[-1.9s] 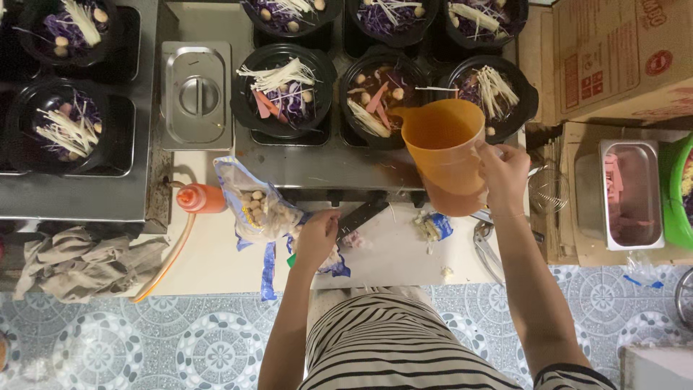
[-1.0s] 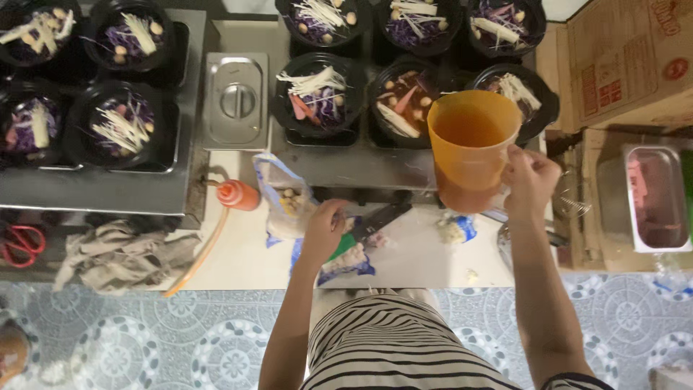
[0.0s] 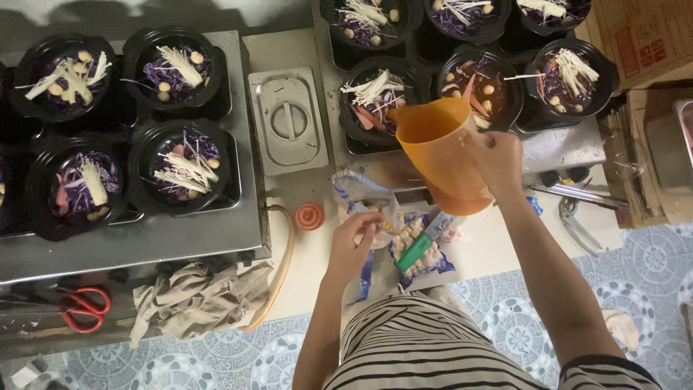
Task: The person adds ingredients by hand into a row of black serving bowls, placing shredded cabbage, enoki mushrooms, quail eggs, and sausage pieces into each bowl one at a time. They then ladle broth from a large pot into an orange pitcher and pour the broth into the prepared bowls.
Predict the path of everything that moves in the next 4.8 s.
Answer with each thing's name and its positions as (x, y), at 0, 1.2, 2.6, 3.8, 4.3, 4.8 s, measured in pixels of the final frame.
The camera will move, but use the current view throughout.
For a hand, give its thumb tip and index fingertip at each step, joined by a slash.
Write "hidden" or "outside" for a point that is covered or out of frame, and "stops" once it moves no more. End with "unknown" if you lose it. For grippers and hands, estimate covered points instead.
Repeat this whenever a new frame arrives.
orange plastic pitcher: (444, 154) (449, 156) (442, 151) (565, 185) (554, 188) (583, 218)
left hand: (373, 225)/(380, 217) (373, 220)/(379, 208) (406, 239)/(408, 225) (366, 184)/(363, 186) (367, 185)/(354, 192) (451, 188)/(446, 191)
right hand: (466, 137)/(481, 156) (468, 130)/(481, 151) (449, 121)/(466, 137) (617, 204)/(617, 225) (613, 210)/(611, 231) (643, 249)/(640, 269)

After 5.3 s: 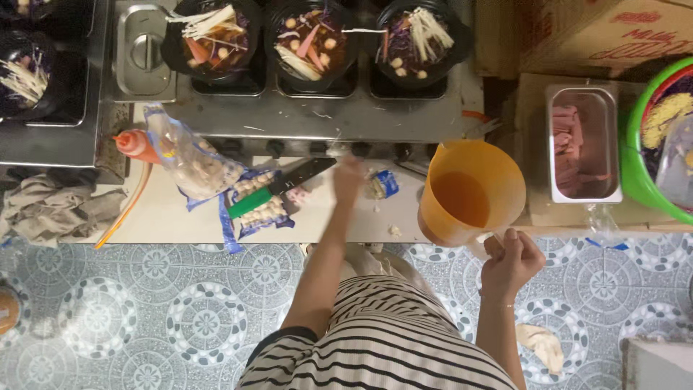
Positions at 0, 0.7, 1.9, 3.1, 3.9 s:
orange plastic pitcher: (471, 193) (482, 210) (94, 125) outside outside
left hand: (360, 153)/(359, 156) (408, 144)/(412, 147) (10, 214)/(23, 205) outside outside
right hand: (513, 229)/(510, 255) (521, 254)/(517, 276) (117, 138)/(122, 143) outside outside

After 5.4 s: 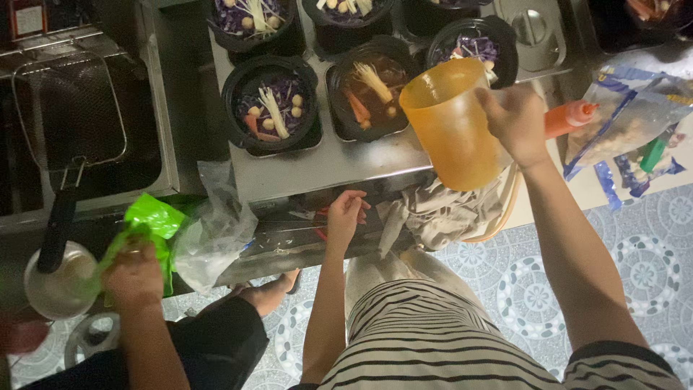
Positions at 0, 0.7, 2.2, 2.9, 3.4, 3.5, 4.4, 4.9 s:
orange plastic pitcher: (453, 122) (572, 86) (589, 176) stops
metal pot gripper: hidden hidden outside outside outside (625, 122) (391, 148) (389, 174)
black bowl of ingredients: (371, 90) (371, 90) (371, 90) (371, 90) (371, 90) (371, 90) (385, 101) (391, 101)
left hand: (359, 199)/(365, 196) (366, 173)/(368, 177) (550, 215)/(545, 219) (556, 202)/(554, 203) (573, 172)/(573, 164) (518, 180)/(518, 172) (372, 233)/(376, 226) (365, 233)/(368, 226)
right hand: (480, 93)/(492, 116) (623, 92)/(621, 109) outside outside outside (620, 133)/(597, 119) (399, 161)/(398, 153) (394, 187)/(402, 190)

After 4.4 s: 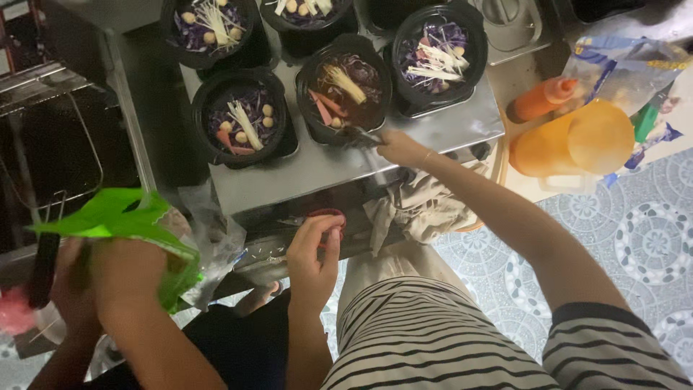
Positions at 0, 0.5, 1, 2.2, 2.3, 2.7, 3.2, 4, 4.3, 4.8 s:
orange plastic pitcher: (574, 143) (574, 143) (574, 143) (574, 143) (574, 143) (574, 143) (574, 143) (574, 143) (568, 142) (526, 102)
metal pot gripper: (366, 138) (363, 165) (380, 138) (388, 146) (388, 145) (391, 142) (424, 190) (536, 183) (579, 180) (579, 180)
left hand: (336, 229)/(340, 220) (334, 228)/(337, 221) (146, 240)/(141, 202) (436, 278)/(463, 250) (437, 275)/(463, 248) (398, 274)/(418, 246) (420, 284)/(437, 264) (489, 225)/(488, 197) (456, 229)/(459, 201) (348, 233)/(352, 212)
right hand: (377, 149)/(376, 142) (372, 177)/(381, 178) (393, 149)/(392, 149) (376, 143)/(382, 152) (377, 142)/(385, 152) (387, 141)/(390, 146) (430, 212)/(423, 205) (600, 169)/(580, 176) (561, 173)/(548, 181) (563, 120)/(567, 131)

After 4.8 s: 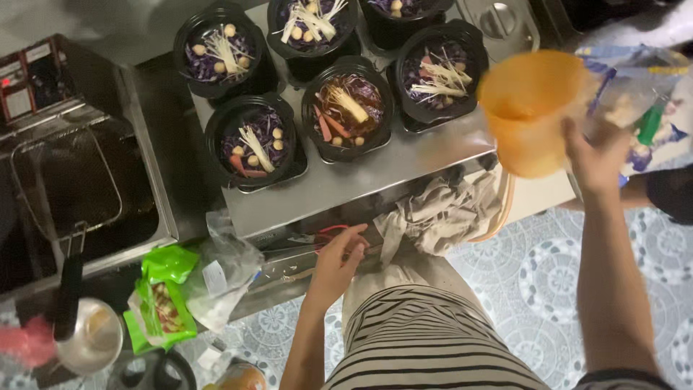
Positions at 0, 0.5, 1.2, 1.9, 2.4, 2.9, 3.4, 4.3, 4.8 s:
orange plastic pitcher: (531, 112) (517, 90) (545, 37) (366, 238) outside outside outside outside outside
left hand: (362, 248)/(365, 227) (360, 247)/(360, 227) (356, 249)/(355, 227) (374, 366)/(364, 352) outside outside outside outside outside
right hand: (568, 127)/(572, 137) (500, 67)/(521, 67) (470, 68)/(489, 66) (399, 198)/(407, 205) outside outside outside outside outside

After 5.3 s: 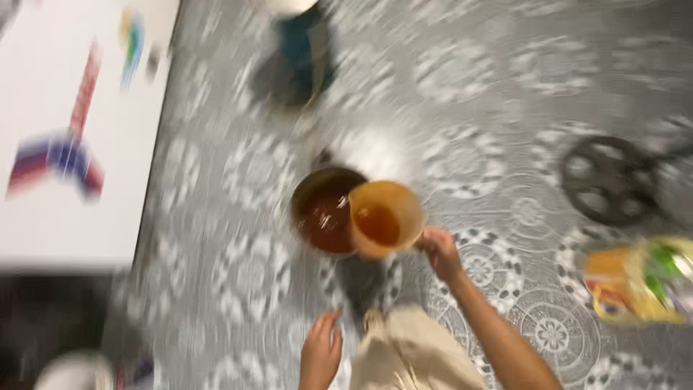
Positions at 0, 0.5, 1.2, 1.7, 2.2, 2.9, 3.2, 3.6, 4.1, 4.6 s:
orange plastic pitcher: (384, 218) outside outside outside outside hidden hidden hidden outside hidden
left hand: (337, 328)/(338, 313) outside outside outside outside outside outside outside outside outside
right hand: (427, 234)/(421, 244) outside outside unknown

